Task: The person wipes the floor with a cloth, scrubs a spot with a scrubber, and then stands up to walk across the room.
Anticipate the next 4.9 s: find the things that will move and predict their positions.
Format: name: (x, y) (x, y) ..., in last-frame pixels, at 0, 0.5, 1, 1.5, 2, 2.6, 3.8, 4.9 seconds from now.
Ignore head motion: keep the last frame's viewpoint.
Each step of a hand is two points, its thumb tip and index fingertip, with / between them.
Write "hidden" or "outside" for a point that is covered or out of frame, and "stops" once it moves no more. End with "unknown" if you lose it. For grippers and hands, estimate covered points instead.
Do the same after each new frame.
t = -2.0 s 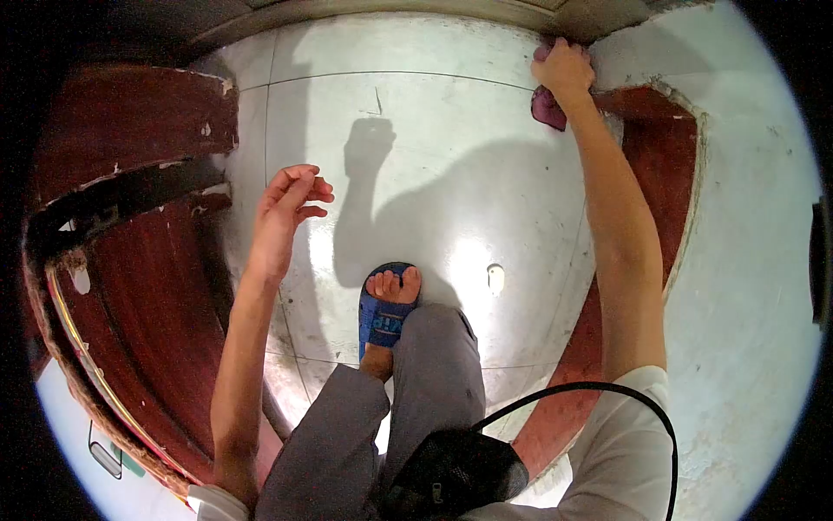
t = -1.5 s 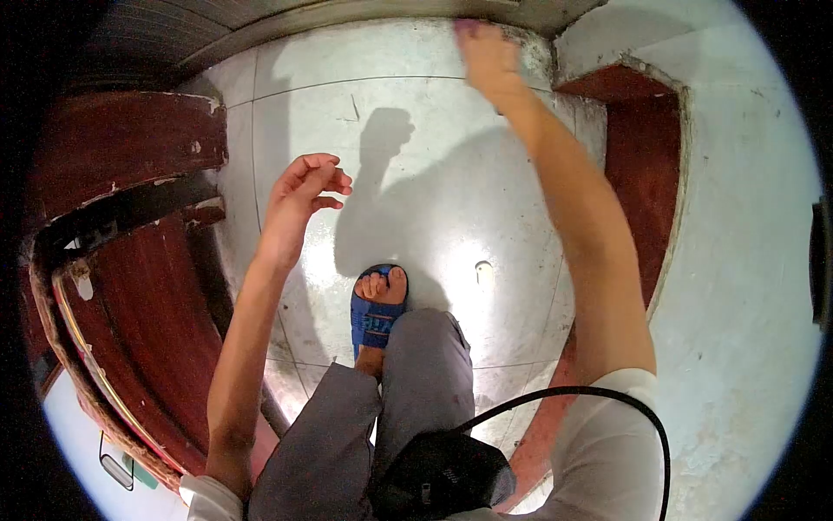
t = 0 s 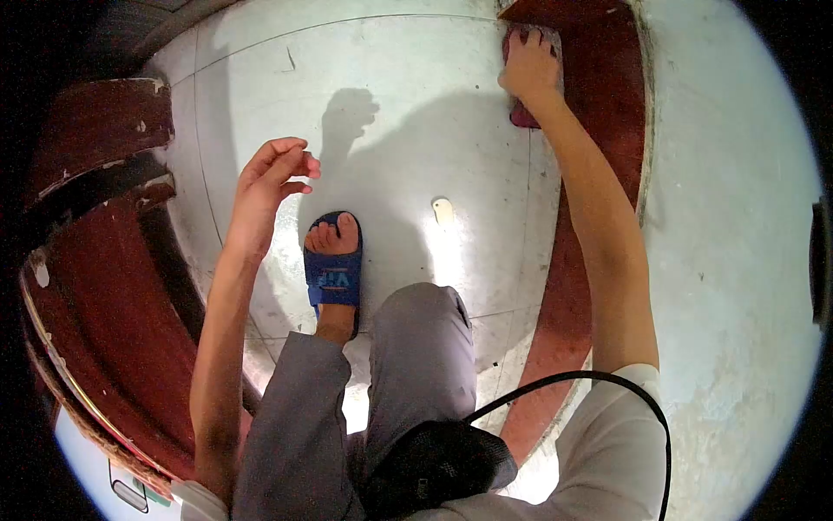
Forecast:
maroon cloth: (525, 86) (527, 89) (533, 127) (526, 212) (547, 81) (524, 100) (545, 194) (541, 77)
left hand: (295, 144)/(306, 141) (282, 150)/(295, 147) (287, 171)/(298, 164) (367, 173)/(376, 167) (339, 146)/(344, 144) (497, 97)/(506, 67) (525, 196)/(579, 176) (539, 70)/(555, 60)
right hand: (512, 67)/(519, 32) (515, 53)/(535, 35) (530, 99)/(545, 88) (529, 198)/(556, 176) (505, 70)/(531, 45) (525, 58)/(537, 46) (543, 202)/(579, 179) (527, 294)/(529, 271)

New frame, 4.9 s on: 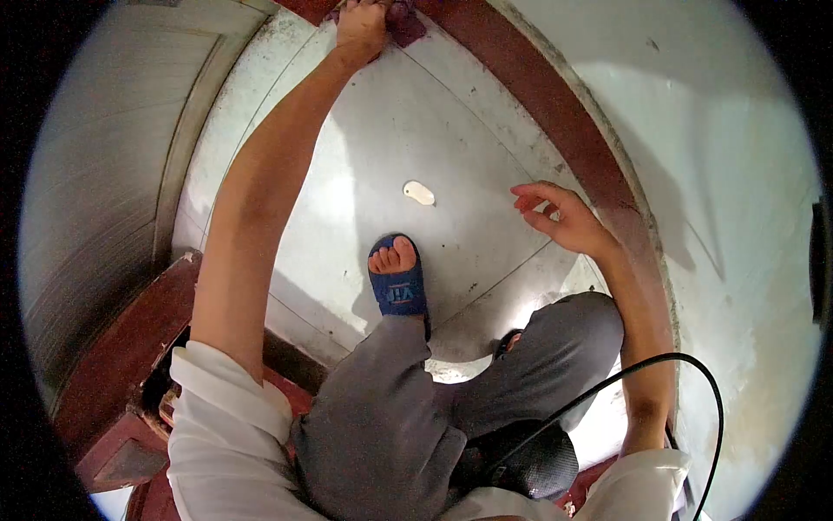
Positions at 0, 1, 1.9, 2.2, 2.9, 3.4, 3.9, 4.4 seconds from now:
maroon cloth: (396, 22) (573, 216) (506, 134) (557, 193) (585, 250) (584, 237) (597, 288) (565, 234)
left hand: (387, 19)/outside (562, 230)/(585, 217) (494, 133)/(505, 112) (555, 207)/(575, 198) (575, 243)/(597, 226) (569, 227)/(593, 218) (586, 282)/(612, 272) (520, 231)/(534, 201)
right hand: (526, 214)/(514, 190) (569, 324)/(565, 305) (559, 318)/(555, 303) (558, 323)/(554, 308) (563, 333)/(560, 318) (567, 330)/(564, 317) (575, 311)/(613, 291) (531, 239)/(548, 208)

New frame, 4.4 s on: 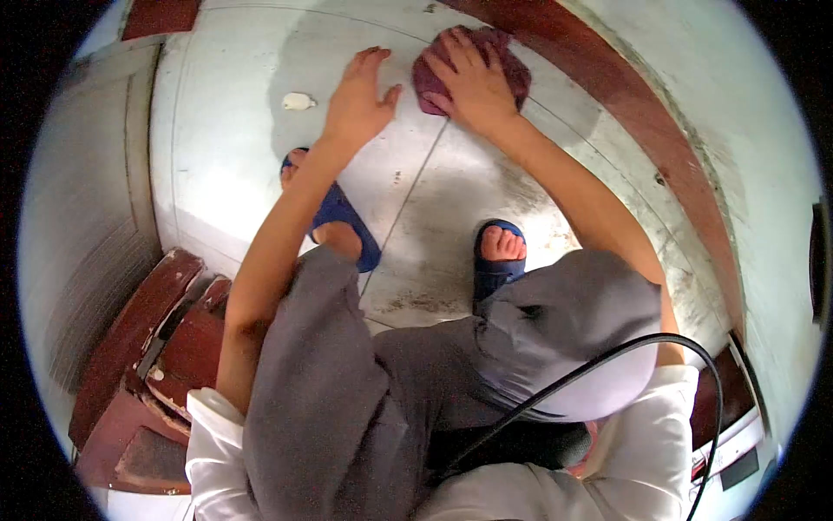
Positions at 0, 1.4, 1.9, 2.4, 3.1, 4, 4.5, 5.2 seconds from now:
maroon cloth: (471, 70) (571, 125) (650, 203) (607, 189) (606, 185) (605, 184) (610, 190) (612, 190)
left hand: (398, 84)/(389, 43) (470, 128)/(473, 116) (471, 147)/(474, 140) (479, 149)/(481, 141) (482, 155)/(483, 148) (479, 154)/(481, 147) (486, 157)/(486, 151) (485, 158)/(485, 152)
right hand: (430, 92)/(425, 48) (544, 119)/(552, 95) (638, 187)/(650, 178) (573, 187)/(594, 163) (571, 190)/(602, 164) (559, 190)/(572, 168) (570, 196)/(586, 175) (577, 193)/(590, 179)

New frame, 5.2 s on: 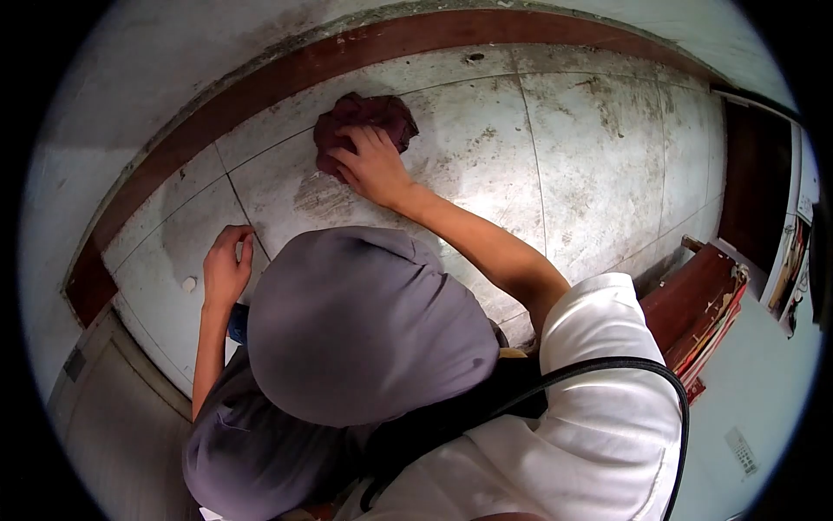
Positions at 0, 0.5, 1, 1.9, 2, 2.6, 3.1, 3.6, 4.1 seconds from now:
maroon cloth: (366, 128) (360, 129) (342, 126) (337, 131) (342, 130) (354, 121) (355, 123) (430, 83) (435, 110)
left hand: (246, 234)/(248, 228) (247, 236)/(248, 229) (254, 278)/(249, 281) (192, 287)/(185, 276) (191, 286)/(183, 276) (178, 292)/(168, 282) (179, 254)/(174, 248) (184, 251)/(181, 244) (195, 254)/(194, 249)
right hand: (343, 166)/(333, 149) (334, 167)/(316, 140) (320, 130)/(326, 100) (321, 154)/(307, 126) (323, 159)/(307, 129) (333, 141)/(314, 120) (321, 145)/(317, 112) (433, 95)/(421, 82) (414, 124)/(402, 97)

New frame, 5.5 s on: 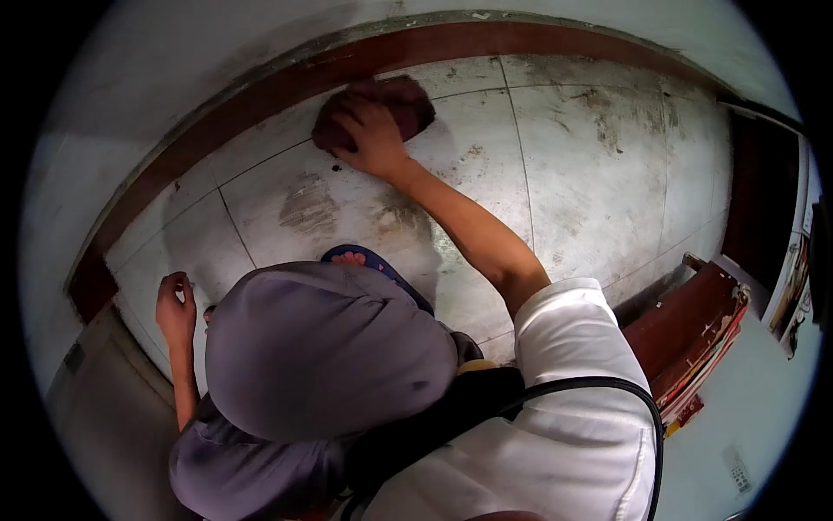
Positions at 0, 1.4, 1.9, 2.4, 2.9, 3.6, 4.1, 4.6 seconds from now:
maroon cloth: (375, 112) (456, 87) (545, 80) (375, 106) (316, 127) (231, 187) (206, 224) (212, 218)
left hand: (184, 277)/(182, 273) (189, 283)/(190, 279) (200, 299)/(197, 292) (218, 267)/(217, 259) (227, 279)/(226, 274) (246, 297)/(245, 290) (184, 302)/(169, 293) (187, 297)/(178, 282)
right hand: (341, 142)/(336, 111) (442, 99)/(430, 76) (531, 72)/(535, 54) (355, 117)/(348, 97) (324, 131)/(303, 108) (238, 212)/(215, 212) (229, 233)/(202, 245) (226, 239)/(207, 243)

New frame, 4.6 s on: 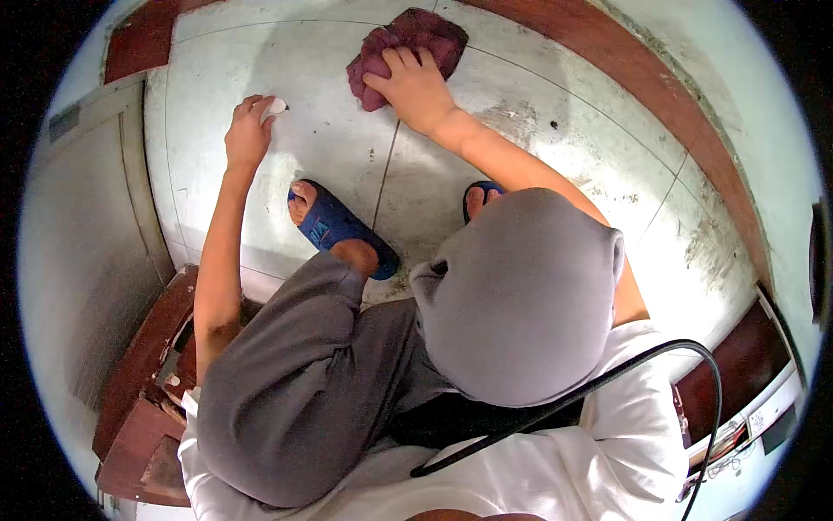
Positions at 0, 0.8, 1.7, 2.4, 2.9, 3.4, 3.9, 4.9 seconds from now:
maroon cloth: (407, 56) (408, 60) (648, 176) (526, 128) (539, 132) (433, 87) (385, 20) (385, 20)
steel wool scrubber: hidden hidden (305, 81) (305, 81) (305, 81) (295, 111) (219, 193) (185, 197)
left hand: (267, 115)/(271, 91) (318, 92)/(318, 76) (320, 95)/(321, 85) (292, 124)/(293, 114) (312, 102)/(298, 85) (317, 112)/(312, 96) (245, 176)/(236, 168) (274, 276)/(262, 277)
right hand: (396, 89)/(367, 74) (440, 120)/(432, 84) (639, 178)/(640, 165) (507, 152)/(508, 124) (527, 145)/(518, 118) (429, 109)/(395, 95) (263, 112)/(238, 105) (196, 180)/(190, 176)

